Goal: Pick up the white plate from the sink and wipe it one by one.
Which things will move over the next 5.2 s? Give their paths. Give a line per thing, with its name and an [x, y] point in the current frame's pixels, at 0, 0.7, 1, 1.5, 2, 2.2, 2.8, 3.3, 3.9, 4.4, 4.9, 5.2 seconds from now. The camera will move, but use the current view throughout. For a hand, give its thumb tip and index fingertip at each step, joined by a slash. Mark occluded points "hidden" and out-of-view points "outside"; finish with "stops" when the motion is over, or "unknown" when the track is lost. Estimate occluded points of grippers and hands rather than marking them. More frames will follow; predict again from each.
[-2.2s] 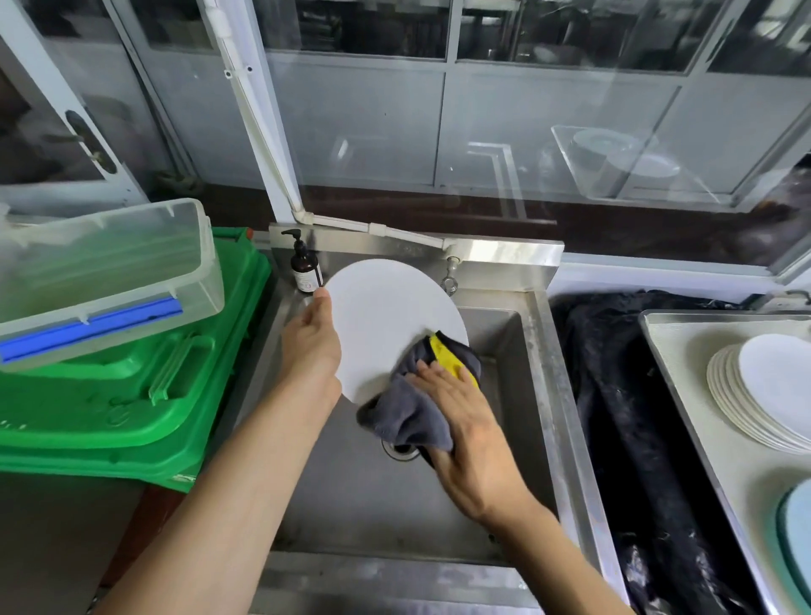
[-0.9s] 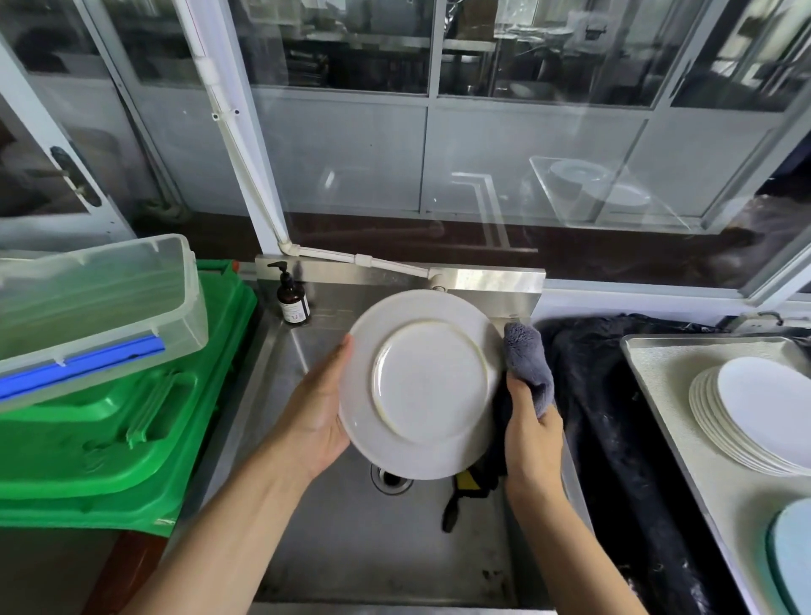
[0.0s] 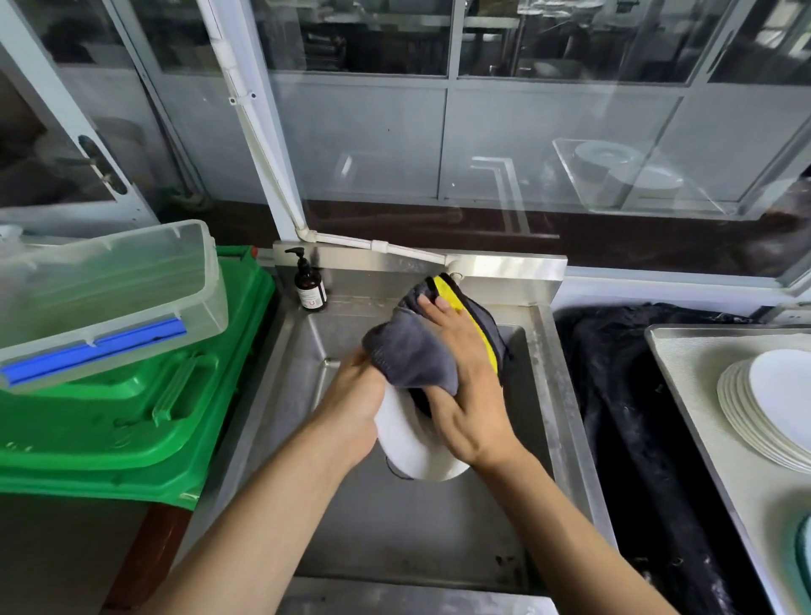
white plate: [427, 399] [431, 363] [429, 354] [431, 382] [421, 378] [411, 398] [412, 384] [413, 381] [416, 387] [405, 348] [409, 349] [469, 383]
gray and yellow cloth: [433, 340] [423, 391] [439, 434] [502, 352] [408, 417] [425, 362] [442, 362] [473, 384] [429, 312] [436, 414] [438, 469] [506, 449]
left hand: [400, 343]/[411, 333] [383, 327]/[415, 348] [369, 316]/[395, 329] [370, 328]/[393, 332] [363, 335]/[384, 351] [373, 336]/[388, 339] [373, 332]/[384, 333] [363, 331]/[372, 332] [371, 336]/[381, 333] [339, 322]/[374, 336] [342, 311]/[367, 314] [388, 339]/[414, 340]
right hand: [427, 357]/[422, 305] [404, 432]/[402, 365] [437, 466]/[439, 406] [509, 368]/[514, 318] [402, 457]/[378, 398] [420, 384]/[420, 326] [435, 390]/[449, 336] [474, 399]/[476, 363] [437, 325]/[428, 293] [421, 436]/[429, 375] [438, 500]/[437, 431] [483, 421]/[495, 430]

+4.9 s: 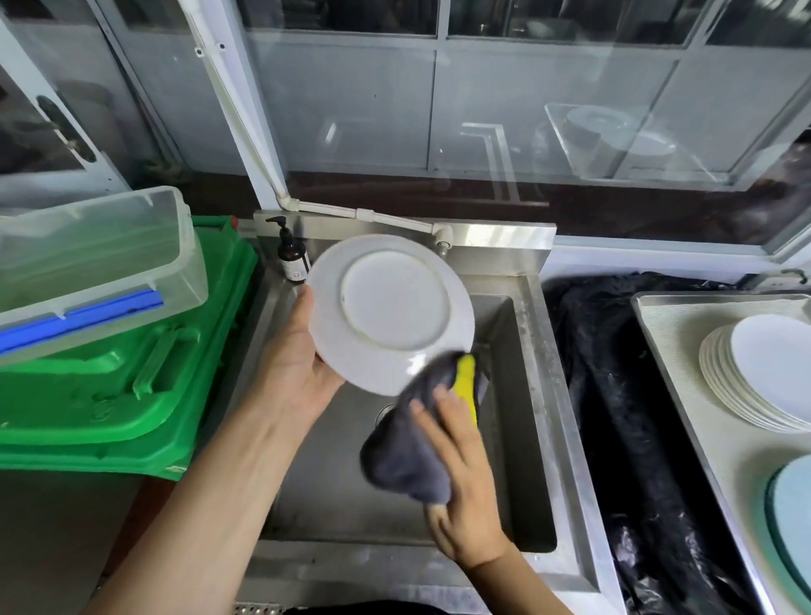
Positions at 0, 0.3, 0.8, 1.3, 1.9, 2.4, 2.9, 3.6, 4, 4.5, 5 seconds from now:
white plate: [392, 314] [451, 347] [412, 371] [425, 394] [452, 434] [464, 431] [498, 404] [538, 419] [646, 414] [786, 404] [806, 369]
gray and yellow cloth: [418, 431] [483, 413] [552, 395] [550, 440] [538, 434] [558, 435] [575, 448] stops
left hand: [320, 275]/[348, 279] [369, 304]/[397, 306] [360, 322]/[365, 316] [385, 347]/[384, 343] [418, 384]/[423, 388] [434, 381]/[443, 381] [519, 423]/[523, 409] [477, 396]/[478, 371] [581, 375]/[582, 364] [736, 374]/[748, 368] [762, 350]/[787, 345]
right hand: [420, 461]/[420, 396] [467, 386]/[478, 394] [557, 412]/[560, 391] [528, 474]/[542, 447] [568, 440]/[576, 437] [575, 455]/[584, 430] [540, 378]/[530, 412] [621, 451]/[604, 450] [734, 451]/[742, 442] outside outside

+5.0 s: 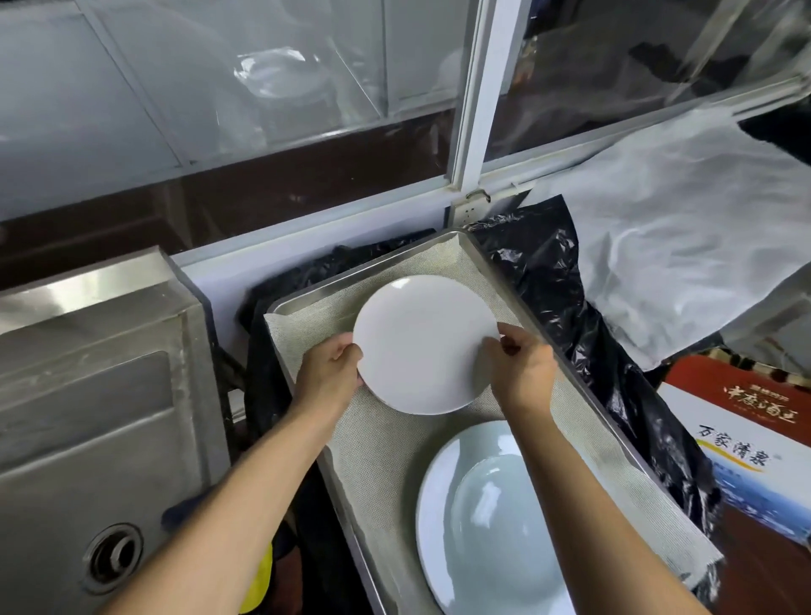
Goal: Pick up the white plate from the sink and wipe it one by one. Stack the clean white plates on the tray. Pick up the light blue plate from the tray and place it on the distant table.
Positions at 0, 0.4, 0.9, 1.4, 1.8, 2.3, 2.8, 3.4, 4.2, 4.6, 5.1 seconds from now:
stack of light blue plates: [507, 525] [507, 525] [507, 525] [507, 525] [510, 529] [510, 525] [518, 527] outside hidden hidden hidden
left hand: [359, 352]/[375, 338] [370, 347]/[382, 343] [362, 414]/[369, 396] [406, 571]/[417, 557] [464, 595]/[428, 540] [502, 566]/[422, 527] [498, 575]/[429, 529] outside unknown
right hand: [491, 343]/[487, 345] [492, 336]/[489, 330] [508, 398]/[508, 382] [578, 530]/[559, 508] [587, 515]/[586, 482] [556, 508]/[577, 448] [568, 510]/[582, 446] [493, 580]/[493, 483] unknown

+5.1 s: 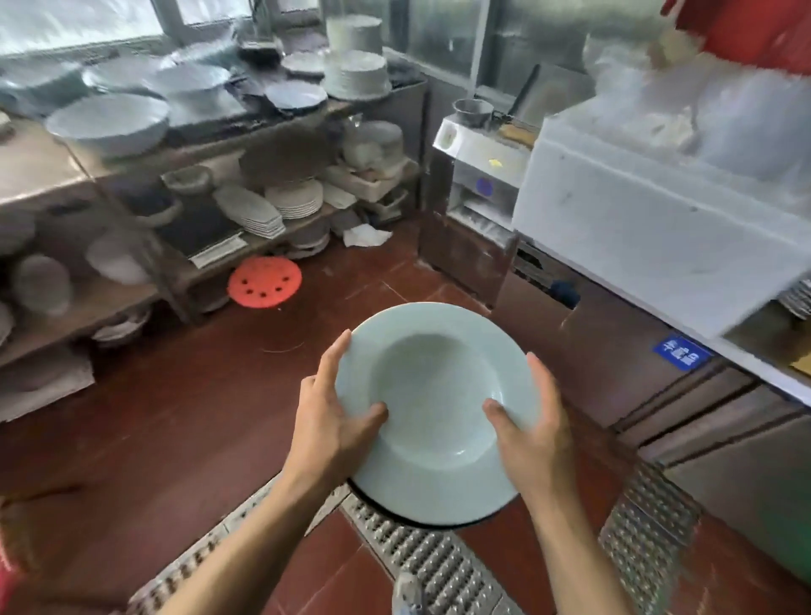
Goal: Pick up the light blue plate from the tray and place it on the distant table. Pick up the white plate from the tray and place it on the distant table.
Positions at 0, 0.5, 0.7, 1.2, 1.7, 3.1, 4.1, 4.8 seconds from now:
stack of light blue plates: [435, 412] [268, 336] [202, 316] [79, 268] [42, 211] [12, 170] [24, 173] [28, 169]
left hand: [377, 401]/[343, 328] [208, 340]/[137, 299] [130, 319]/[52, 281] outside outside outside outside outside
right hand: [482, 397]/[521, 348] [298, 300]/[310, 251] [222, 276]/[235, 230] [85, 222]/[94, 184] [47, 167]/[54, 138] [7, 132]/[18, 119] [14, 130]/[26, 120] outside

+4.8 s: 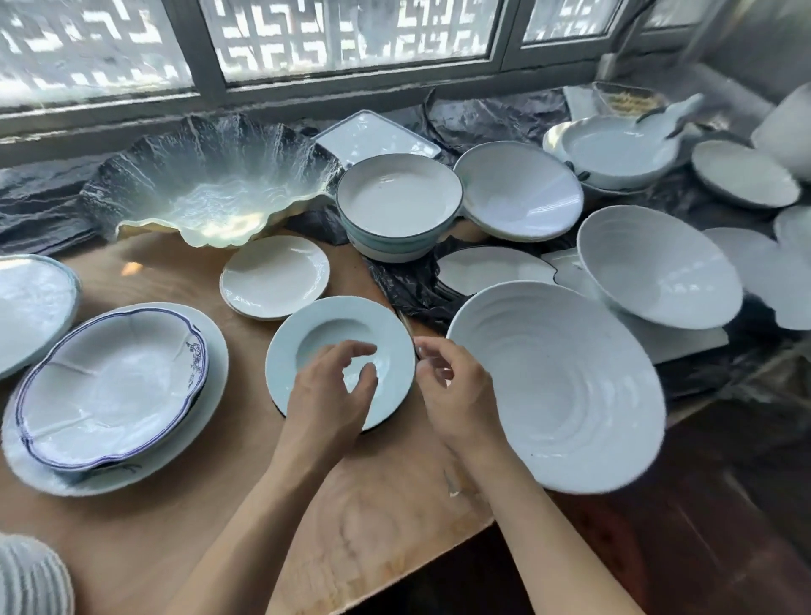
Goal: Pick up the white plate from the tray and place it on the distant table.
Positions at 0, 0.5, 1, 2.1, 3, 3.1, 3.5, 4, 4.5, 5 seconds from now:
left hand: [371, 364]/[378, 348] [568, 460]/[586, 443] outside unknown
right hand: [428, 364]/[420, 342] [641, 506]/[641, 471] outside unknown

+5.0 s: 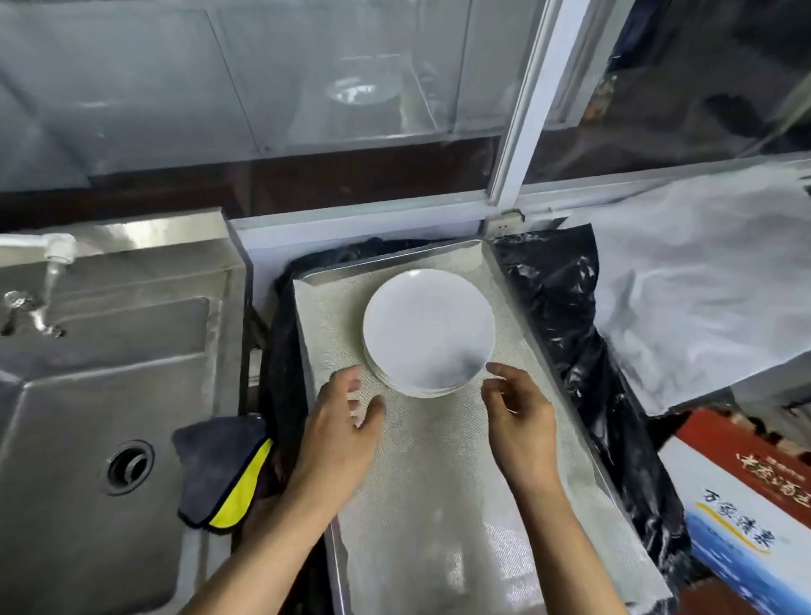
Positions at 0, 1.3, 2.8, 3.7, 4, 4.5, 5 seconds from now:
stack of white plates: [428, 335] [432, 341] outside hidden hidden hidden hidden
left hand: [381, 391]/[364, 361] [403, 325]/[386, 328] outside unknown
right hand: [488, 383]/[487, 365] [457, 323]/[471, 325] outside unknown

